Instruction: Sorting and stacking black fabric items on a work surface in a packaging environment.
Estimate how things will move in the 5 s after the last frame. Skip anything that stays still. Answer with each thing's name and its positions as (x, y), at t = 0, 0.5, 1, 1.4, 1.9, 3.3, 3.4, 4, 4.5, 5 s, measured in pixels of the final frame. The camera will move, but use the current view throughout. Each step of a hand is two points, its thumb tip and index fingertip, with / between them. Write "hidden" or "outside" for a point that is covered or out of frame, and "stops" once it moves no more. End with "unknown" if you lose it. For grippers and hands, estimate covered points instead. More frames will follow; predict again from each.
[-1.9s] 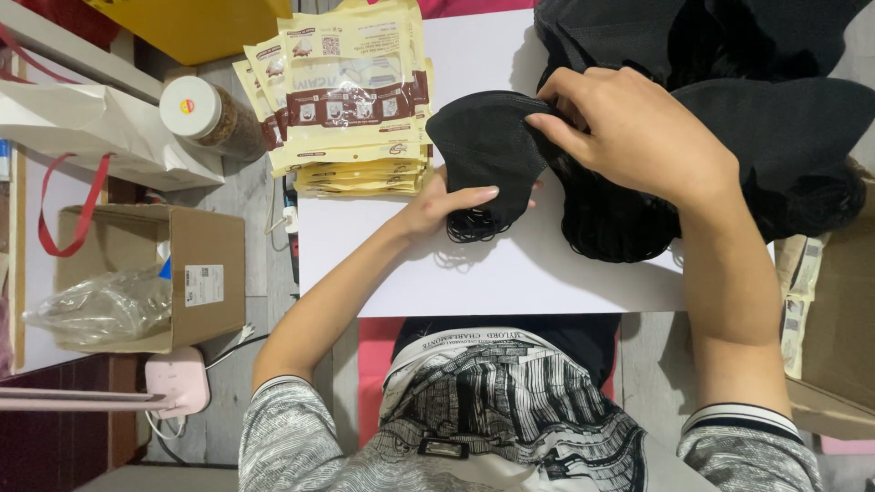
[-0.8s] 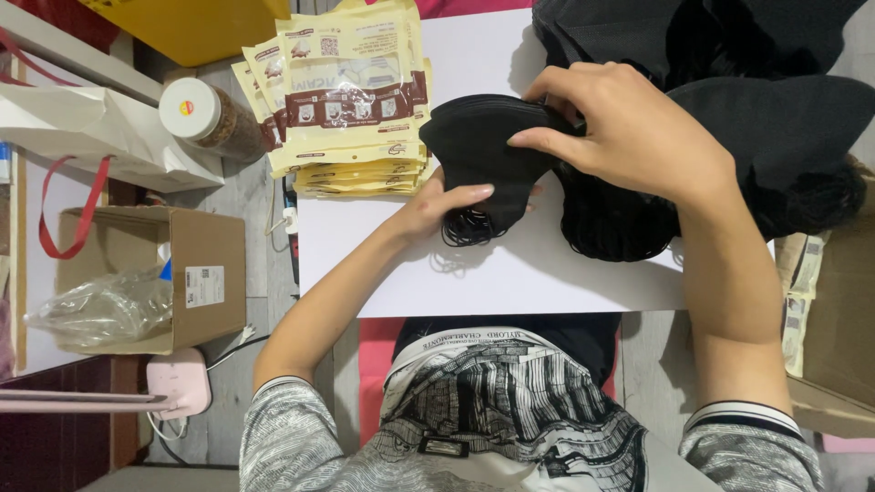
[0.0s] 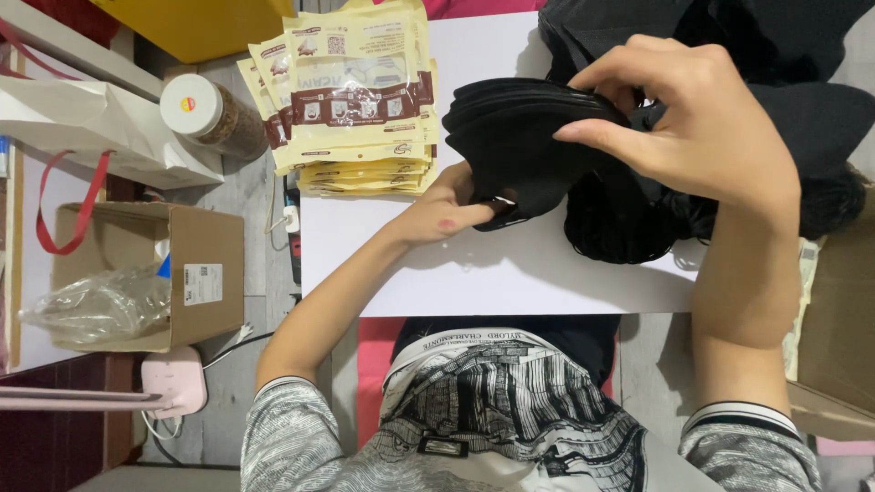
stack of black face masks: (526, 144) (508, 153) (494, 188) (488, 170) (489, 160) (493, 161) (493, 160) (496, 157) stops
left hand: (501, 204)/(511, 188) (464, 229)/(472, 165) (483, 233)/(503, 160) (490, 210)/(493, 161) (502, 188)/(528, 167) (503, 202)/(521, 170) (505, 199)/(526, 176) (499, 184)/(522, 162) (509, 198)/(526, 163) (509, 188)/(531, 161)
right hand: (561, 129)/(574, 94) (542, 143)/(554, 101) (518, 183)/(521, 146) (510, 165)/(521, 129) (515, 148)/(529, 113) (520, 155)/(532, 114) (521, 154)/(533, 115) (523, 146)/(539, 113) stops

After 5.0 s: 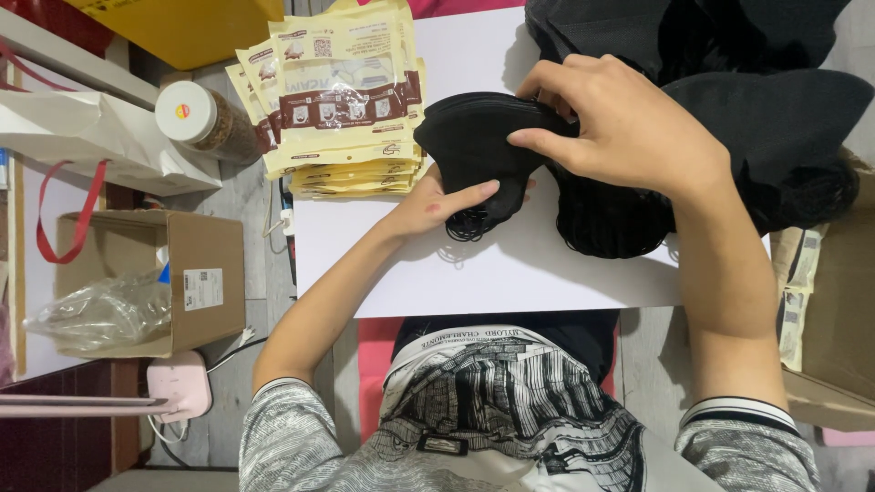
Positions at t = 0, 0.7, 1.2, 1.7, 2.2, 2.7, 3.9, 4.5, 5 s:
stack of black face masks: (485, 153) (482, 150) (481, 149) (480, 146) (480, 145) (481, 144) (477, 137) stops
black face mask: (768, 130) (768, 130) (768, 130) (768, 130) (768, 130) (768, 130) (711, 146) (704, 142) (703, 144)
left hand: (497, 186)/(520, 159) (495, 183)/(516, 156) (495, 182)/(517, 155) (492, 178)/(514, 152) (492, 178)/(514, 154) (489, 176)/(513, 156) (486, 167)/(509, 152) stops
right hand: (513, 139)/(527, 108) (524, 135)/(528, 102) (526, 133)/(528, 100) (527, 129)/(532, 96) (530, 129)/(536, 95) (563, 92)/(574, 71) (652, 94)/(650, 71) (665, 102)/(662, 76) (674, 108)/(673, 73)

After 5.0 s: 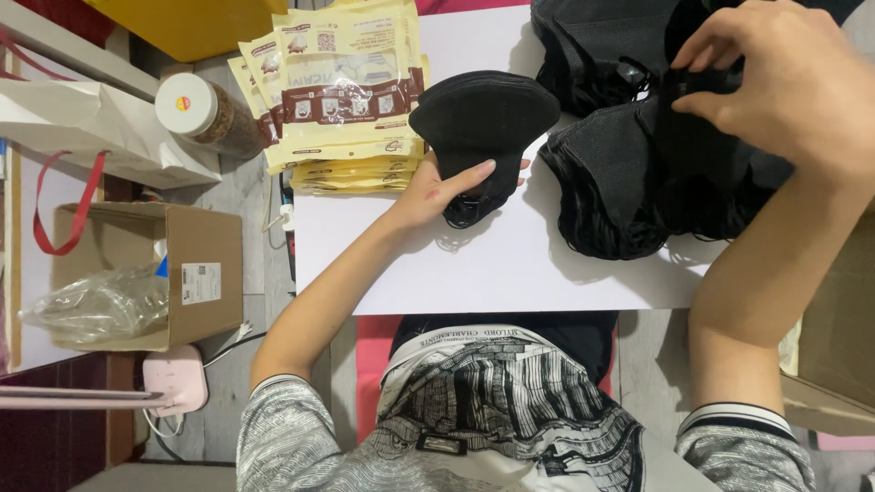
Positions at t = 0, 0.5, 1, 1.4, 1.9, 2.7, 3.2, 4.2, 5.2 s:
black face mask: (714, 145) (715, 148) (716, 147) (716, 146) (716, 147) (739, 148) (745, 149) (741, 145) (734, 144)
right hand: (682, 109)/(682, 74) (684, 114)/(683, 82) (682, 113)/(681, 80) (680, 109)/(677, 80) (680, 109)/(675, 72) (688, 109)/(700, 67) (692, 116)/(703, 78) (692, 106)/(718, 78) (699, 85)/(724, 74)

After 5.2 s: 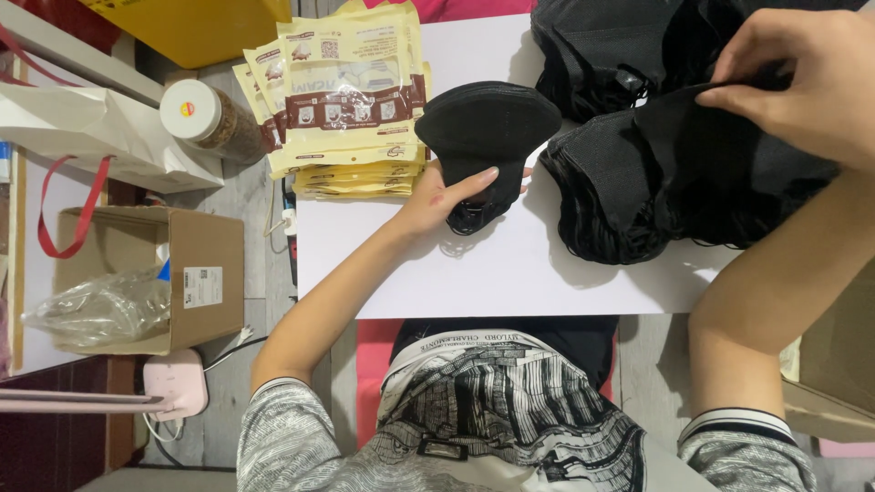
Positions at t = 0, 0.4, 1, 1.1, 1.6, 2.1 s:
black face mask: (731, 150) (732, 131) (728, 106) (724, 102) (713, 92) (689, 113)
right hand: (697, 93)/(721, 82) (695, 61)/(727, 63) (734, 23)/(757, 31) (736, 19)/(751, 36) (752, 15)/(745, 45) (733, 38)/(714, 61)

